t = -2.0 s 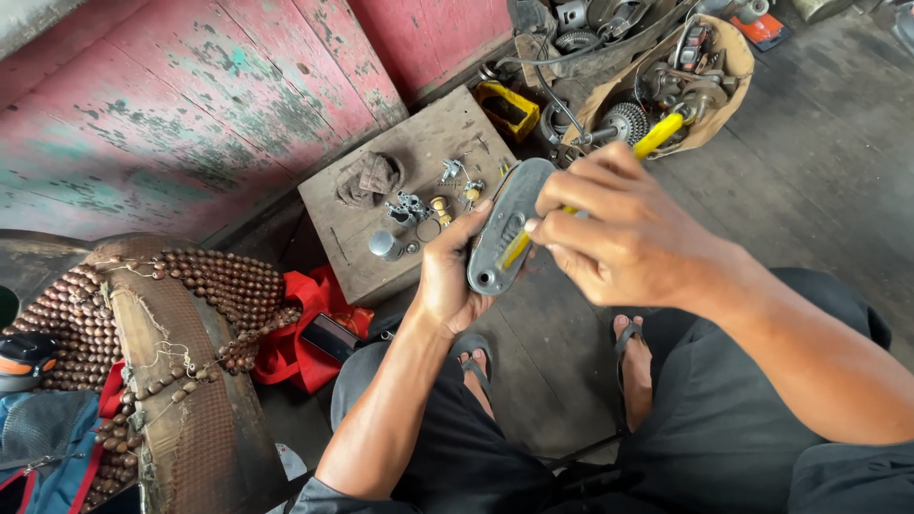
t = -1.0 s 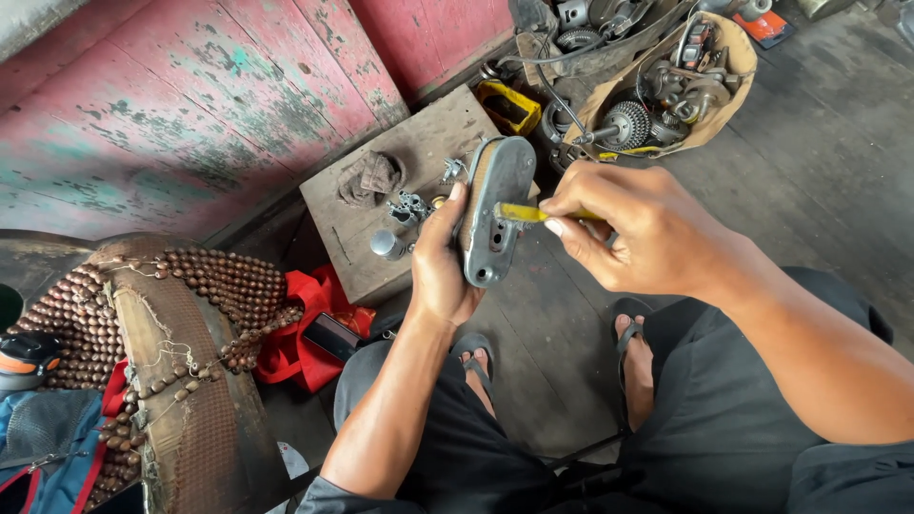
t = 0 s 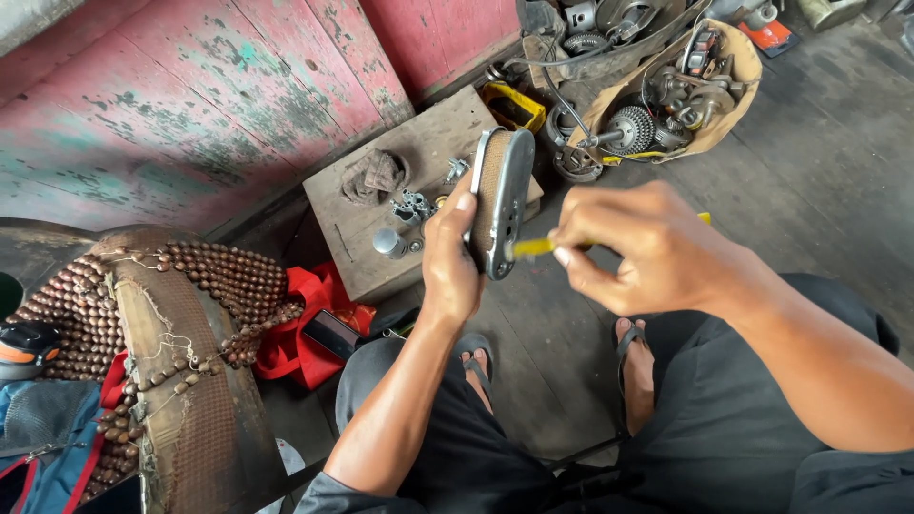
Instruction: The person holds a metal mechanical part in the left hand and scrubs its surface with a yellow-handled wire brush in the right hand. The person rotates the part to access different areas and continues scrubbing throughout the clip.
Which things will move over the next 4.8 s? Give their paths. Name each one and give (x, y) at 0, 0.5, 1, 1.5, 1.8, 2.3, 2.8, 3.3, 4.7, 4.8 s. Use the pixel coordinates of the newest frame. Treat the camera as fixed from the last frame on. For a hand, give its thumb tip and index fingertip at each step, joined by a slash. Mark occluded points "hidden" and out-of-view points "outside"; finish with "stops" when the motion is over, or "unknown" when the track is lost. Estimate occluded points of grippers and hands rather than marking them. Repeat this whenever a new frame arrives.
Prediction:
oval gray metal air filter: (500, 201) (495, 190) (490, 187) (483, 185) (476, 190) (510, 178) (543, 224) (512, 199) stops
yellow-handled wire brush: (606, 234) (623, 194) (616, 187) (620, 179) (619, 184) (600, 152) (607, 148) (575, 224) (590, 216) (582, 226)
left hand: (467, 199)/(492, 159) (502, 204)/(471, 141) (491, 197)/(461, 143) (484, 193)/(447, 151) (478, 183)/(420, 147) (439, 181)/(450, 180) (513, 201)/(543, 182) (480, 185)/(511, 163) (472, 189)/(495, 157) (470, 186)/(496, 152)
right hand: (558, 250)/(574, 254) (592, 186)/(594, 177) (579, 200)/(574, 186) (582, 195)/(577, 182) (582, 194)/(577, 180) (566, 172)/(592, 140) (572, 174)/(593, 138) (526, 241)/(538, 246) (546, 223)/(566, 241) (540, 234)/(559, 253)

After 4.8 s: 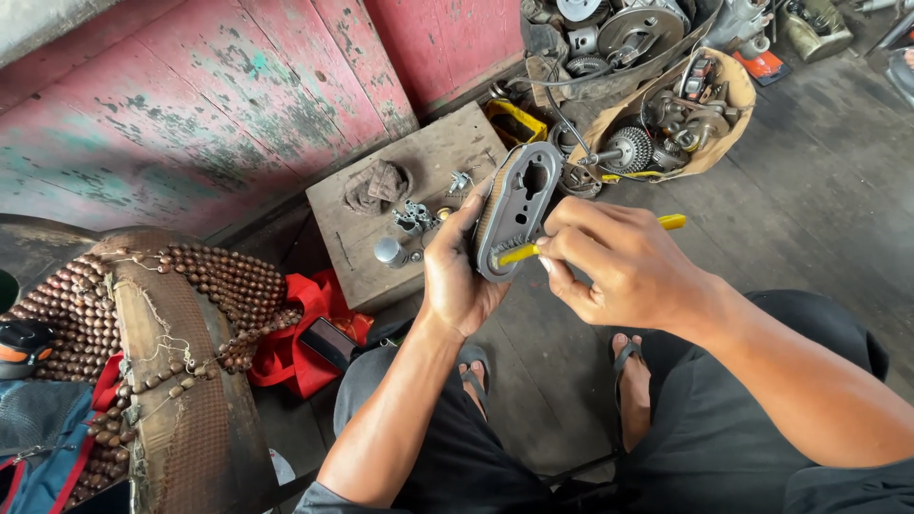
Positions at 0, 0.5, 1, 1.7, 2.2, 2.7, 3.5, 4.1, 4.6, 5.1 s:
yellow-handled wire brush: (588, 238) (598, 224) (603, 226) (617, 209) (601, 228) (609, 222) (607, 224) (612, 224) (601, 237) (599, 240)
left hand: (478, 197)/(503, 166) (480, 200)/(505, 167) (486, 197)/(513, 164) (496, 202)/(521, 169) (496, 202)/(522, 174) (495, 198)/(522, 172) (494, 199)/(521, 174) (496, 202)/(521, 174) (495, 203)/(520, 180) (496, 199)/(527, 182)
right hand: (547, 245)/(566, 265) (552, 234)/(565, 248) (553, 243)/(568, 255) (565, 239)/(579, 250) (552, 263)/(568, 270) (560, 254)/(574, 263) (556, 254)/(573, 265) (559, 249)/(575, 260) (550, 262)/(568, 274) (547, 262)/(564, 277)

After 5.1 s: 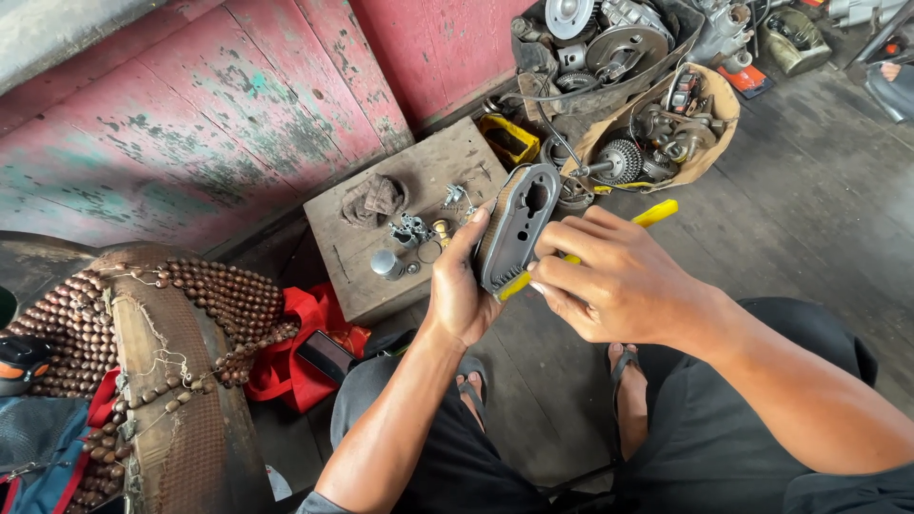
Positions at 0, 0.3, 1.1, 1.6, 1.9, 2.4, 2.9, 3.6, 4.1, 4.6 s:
left hand: (487, 212)/(517, 195) (486, 215)/(509, 193) (493, 213)/(508, 192) (493, 215)/(510, 190) (492, 213)/(511, 188) (491, 213)/(508, 188) (491, 215)/(510, 188) (478, 211)/(497, 179) stops

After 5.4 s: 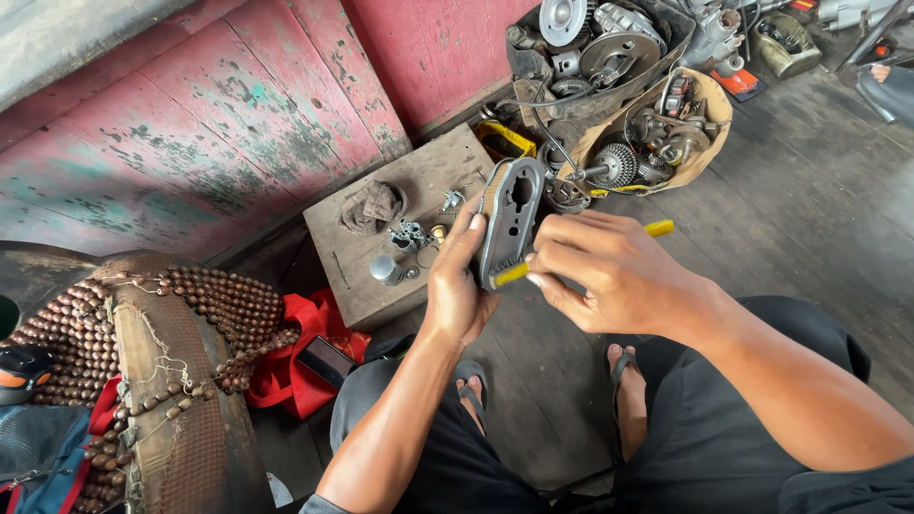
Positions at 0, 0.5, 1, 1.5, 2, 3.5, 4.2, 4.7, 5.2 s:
yellow-handled wire brush: (583, 253) (581, 249) (586, 247) (576, 262) (549, 258) (556, 271) (568, 268) (566, 286) (568, 279)
left hand: (477, 223)/(494, 188) (471, 217)/(493, 185) (472, 221)/(493, 186) (467, 221)/(485, 187) (477, 222)/(485, 175) (480, 234)/(476, 188) (500, 239)/(495, 188) stops
right hand: (532, 264)/(548, 279) (530, 261)/(545, 275) (535, 257)/(552, 271) (528, 266)/(541, 277) (536, 251)/(542, 255) (540, 252)/(546, 252) (558, 245)/(561, 243) (551, 267)/(554, 262) (553, 258)/(557, 254)

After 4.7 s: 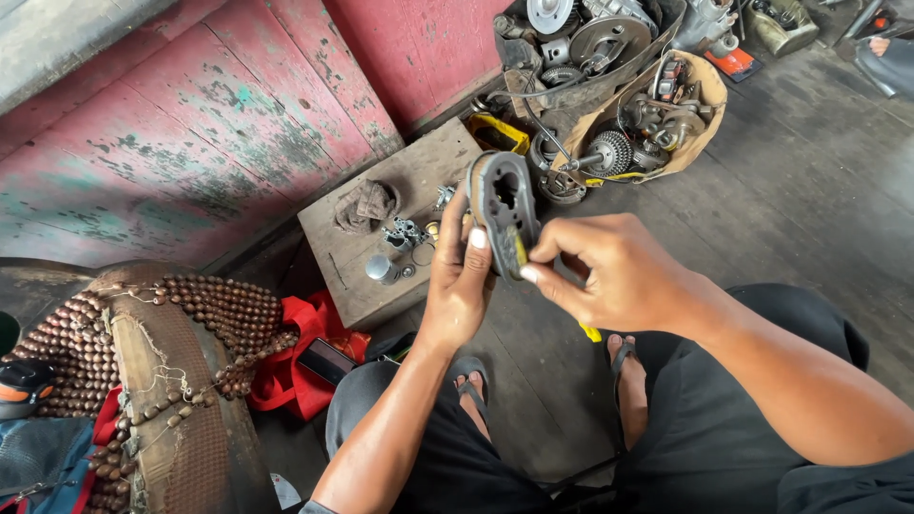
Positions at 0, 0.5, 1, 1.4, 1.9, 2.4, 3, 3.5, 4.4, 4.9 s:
oval gray metal air filter: (503, 216) (505, 217) (520, 229) (510, 228) (518, 232) (514, 238) (510, 240) (511, 238) (504, 243) (505, 243)
yellow-handled wire brush: (551, 284) (552, 276) (559, 263) (555, 272) (565, 272) (606, 217) (600, 226) (601, 219) (611, 210) (621, 203)
left hand: (475, 234)/(467, 185) (481, 237)/(473, 181) (498, 241)/(481, 172) (489, 243)/(478, 183) (492, 239)/(481, 178) (471, 234)/(486, 185) (482, 241)/(487, 194) (483, 238)/(493, 207) (469, 231)/(485, 175) (470, 236)/(483, 190)
right hand: (536, 265)/(538, 259) (537, 256)/(540, 252) (550, 240)/(552, 236) (540, 254)/(542, 245) (544, 247)/(549, 245) (554, 200)/(551, 194) (548, 210)/(553, 218) (551, 210)/(557, 216) (558, 202)/(566, 206) (564, 190)/(573, 200)

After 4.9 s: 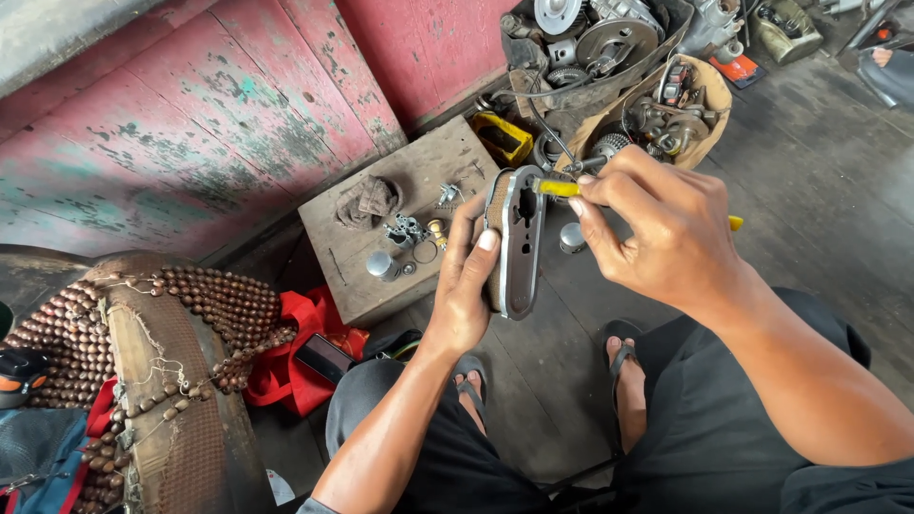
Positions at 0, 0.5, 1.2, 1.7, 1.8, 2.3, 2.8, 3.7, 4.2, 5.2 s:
oval gray metal air filter: (514, 241) (515, 242) (501, 236) (497, 234) (493, 234) (497, 234) (488, 232) (514, 229) stops
yellow-handled wire brush: (636, 204) (634, 204) (613, 226) (610, 226) (605, 241) (608, 232) (596, 255) (621, 193) (595, 230) (623, 203)
left hand: (480, 234)/(494, 188) (484, 233)/(497, 192) (468, 228)/(481, 184) (468, 231)/(479, 187) (464, 231)/(470, 186) (472, 236)/(482, 188) (460, 228)/(468, 180) (487, 229)/(500, 204) (491, 230)/(502, 209) (491, 231)/(503, 213)
right hand: (579, 189)/(587, 199) (581, 192)/(592, 202) (560, 219)/(572, 225) (559, 223)/(573, 231) (550, 246)/(567, 254) (556, 232)/(570, 241) (547, 264)/(560, 275) (569, 222)/(573, 228) (546, 269)/(554, 272) (571, 233)/(584, 242)

